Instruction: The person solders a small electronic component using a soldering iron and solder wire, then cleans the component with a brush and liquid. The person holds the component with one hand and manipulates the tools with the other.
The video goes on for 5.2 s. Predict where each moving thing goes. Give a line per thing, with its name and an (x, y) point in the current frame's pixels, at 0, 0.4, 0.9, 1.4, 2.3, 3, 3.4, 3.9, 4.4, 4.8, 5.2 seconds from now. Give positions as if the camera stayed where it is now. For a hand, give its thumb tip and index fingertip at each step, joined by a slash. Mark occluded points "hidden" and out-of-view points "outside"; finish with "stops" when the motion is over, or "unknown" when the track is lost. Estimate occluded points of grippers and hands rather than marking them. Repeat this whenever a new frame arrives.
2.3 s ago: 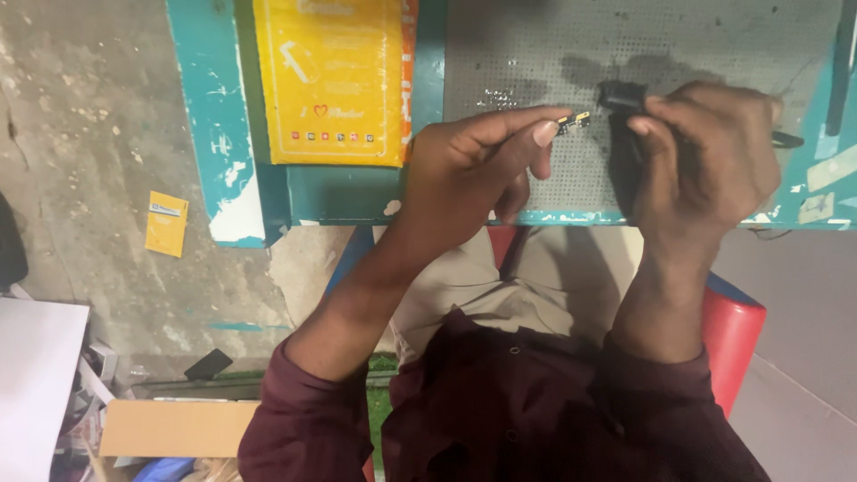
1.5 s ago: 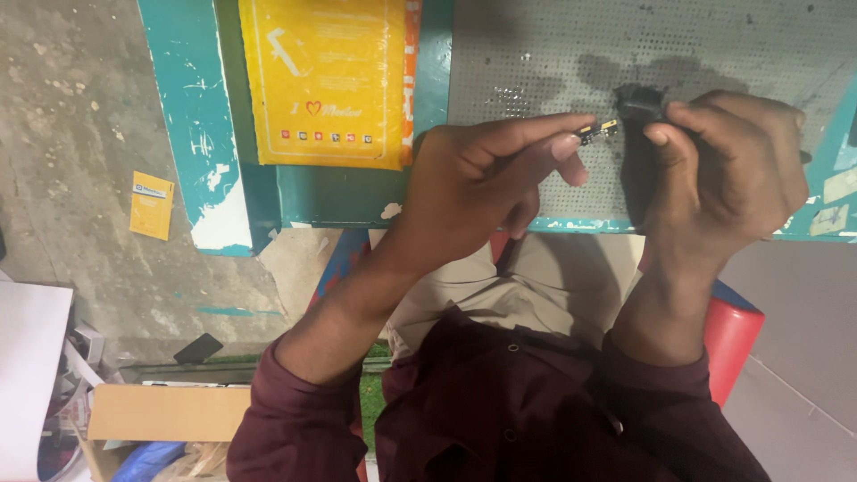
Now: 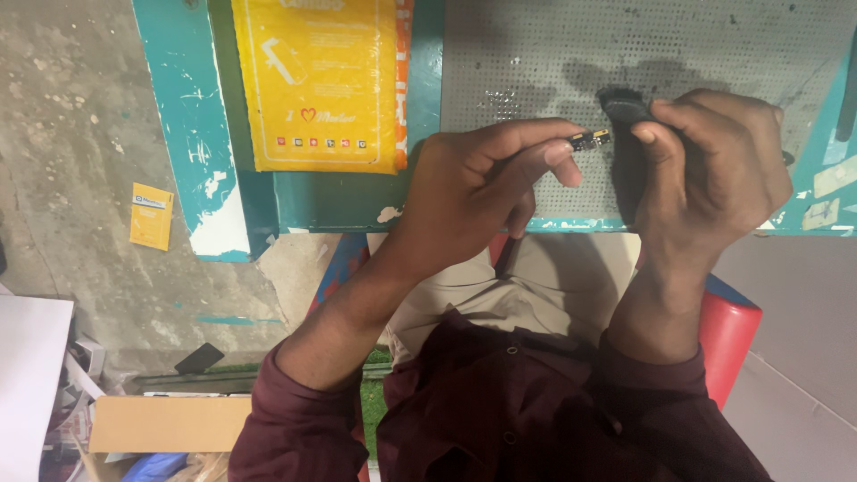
small circuit board: (588, 139) (587, 143) (590, 136) (587, 136) (578, 151) (549, 158) (535, 156) (552, 153) (567, 146) (556, 147) (564, 149)
black and green toothbrush: (635, 107) (634, 107) (633, 106) (630, 110) (634, 107) (598, 150) (588, 148) (610, 137) (679, 125) (609, 149) (587, 156)
left hand: (552, 155)/(577, 135) (552, 156)/(576, 136) (553, 155)/(578, 134) (556, 158)/(579, 137) (571, 173)/(588, 136) (559, 167)/(572, 101) (558, 166)/(569, 82) (557, 169)/(571, 107) (560, 164)/(570, 121) (561, 162)/(568, 127) (553, 155)/(564, 131)
right hand: (636, 132)/(663, 114) (637, 131)/(661, 116) (636, 132)/(663, 114) (633, 121)/(661, 119) (637, 131)/(662, 116) (611, 154)/(627, 150) (626, 140)/(620, 139) (650, 147)/(627, 145) (692, 140)/(709, 114) (618, 166)/(631, 152) (587, 171)/(595, 167)

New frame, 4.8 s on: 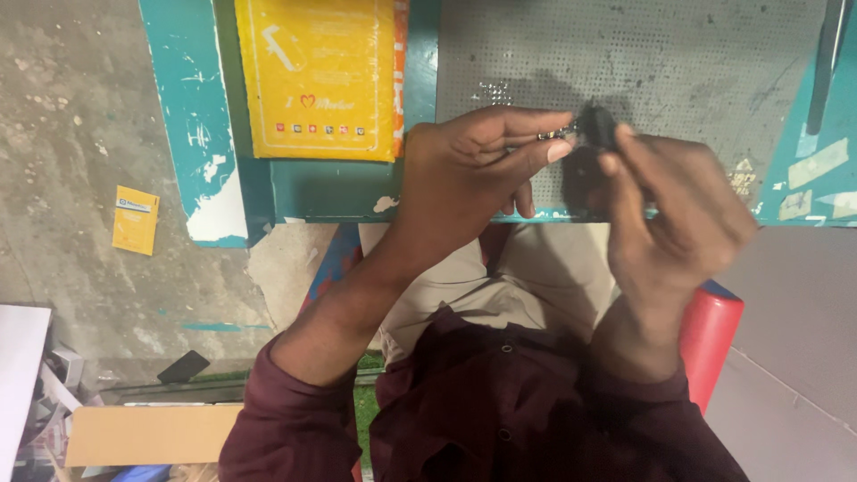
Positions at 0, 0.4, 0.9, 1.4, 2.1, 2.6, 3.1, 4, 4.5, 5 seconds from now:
small circuit board: (552, 134) (560, 134) (565, 133) (563, 129) (561, 123) (592, 119) (592, 177) (583, 154) (577, 163) (587, 152)
black and green toothbrush: (603, 134) (581, 141) (602, 114) (578, 125) (584, 114) (673, 139) (675, 145) (684, 162) (608, 163) (585, 178)
left hand: (557, 147)/(563, 115) (549, 140)/(560, 117) (551, 140)/(568, 104) (544, 131)/(555, 81) (542, 129)/(556, 86) (562, 148)/(575, 112) (577, 213)/(611, 136) (567, 187)/(593, 116) (572, 185)/(590, 121) (572, 187)/(590, 123)
right hand: (612, 151)/(623, 135) (582, 156)/(590, 150) (594, 149)/(608, 134) (576, 151)/(591, 139) (595, 137)/(603, 132) (626, 119)/(621, 113) (628, 148)/(622, 144) (668, 178)/(703, 142) (633, 152)/(646, 187) (619, 169)/(628, 180)

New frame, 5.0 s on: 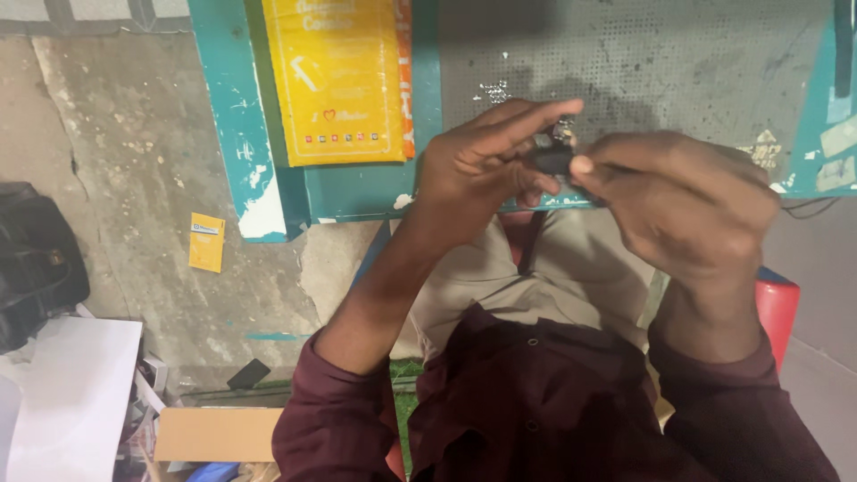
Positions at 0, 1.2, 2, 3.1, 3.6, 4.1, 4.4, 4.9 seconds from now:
black and green toothbrush: (558, 162) (580, 130) (563, 156) (560, 167) (558, 160) (562, 151) (576, 123) (574, 129)
left hand: (552, 173)/(563, 113) (552, 178)/(562, 112) (554, 182)/(563, 114) (554, 179)/(562, 104) stops
right hand: (589, 150)/(598, 159) (592, 134)/(607, 146) (593, 137)/(604, 150) (579, 154)/(599, 169) (580, 145)/(589, 154) (582, 140)/(592, 146) stops

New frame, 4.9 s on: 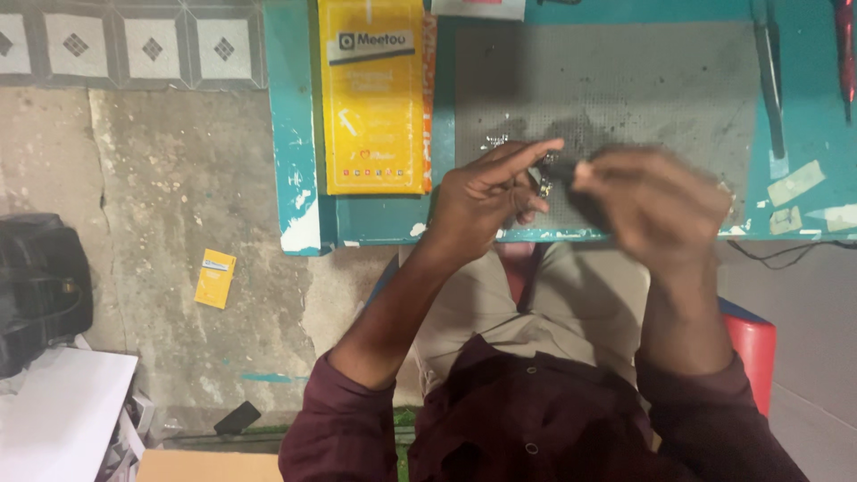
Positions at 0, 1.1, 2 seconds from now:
black and green toothbrush: (564, 167) (570, 163) (584, 156)
right hand: (580, 176)/(576, 179) (586, 162)/(597, 179) (592, 159)/(602, 171)

